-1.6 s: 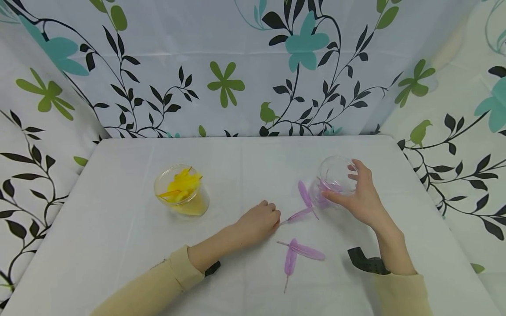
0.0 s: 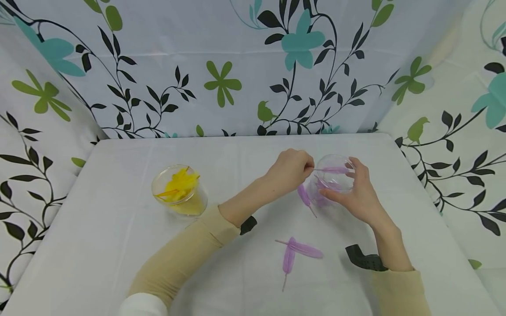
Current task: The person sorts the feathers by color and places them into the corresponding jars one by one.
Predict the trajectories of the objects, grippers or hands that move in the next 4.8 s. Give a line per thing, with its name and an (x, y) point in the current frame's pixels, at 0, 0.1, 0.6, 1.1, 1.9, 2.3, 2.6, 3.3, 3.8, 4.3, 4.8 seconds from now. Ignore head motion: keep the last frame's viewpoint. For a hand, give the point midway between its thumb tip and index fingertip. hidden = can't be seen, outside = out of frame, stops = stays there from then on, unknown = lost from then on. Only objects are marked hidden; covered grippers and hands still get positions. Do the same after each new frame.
purple feather: (335, 170) (337, 170) (331, 185) hidden hidden hidden hidden hidden hidden hidden hidden
purple feather: (304, 249) (304, 249) (304, 249) (304, 249) (304, 250) (300, 243) (299, 228) (321, 165) (335, 174) (332, 184) hidden
left hand: (307, 171) (311, 171) (315, 172) (284, 194) (274, 243) (271, 238) (269, 225) (292, 168) (311, 170) (313, 174) (286, 192)

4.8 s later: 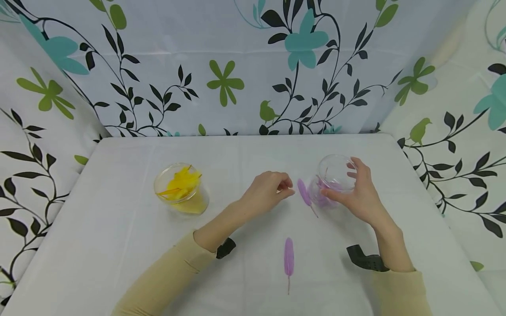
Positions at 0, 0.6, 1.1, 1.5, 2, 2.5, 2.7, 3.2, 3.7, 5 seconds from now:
purple feather: (289, 259) (289, 259) (289, 253) (289, 252) (289, 249) (290, 204) (305, 176) (329, 170) (336, 177) hidden
left hand: (288, 192) (277, 254) (272, 258) (269, 257) (268, 259) (278, 214) (291, 188) (317, 172) (327, 175) (294, 180)

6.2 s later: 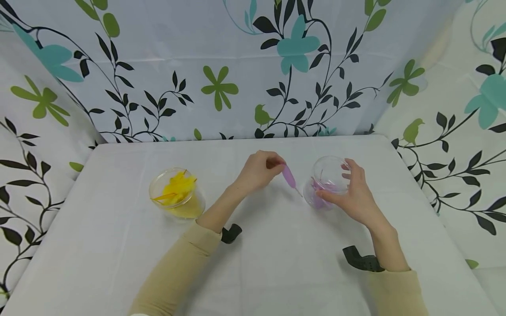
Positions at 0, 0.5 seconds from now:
purple feather: (289, 177) (307, 153)
left hand: (280, 167) (294, 143)

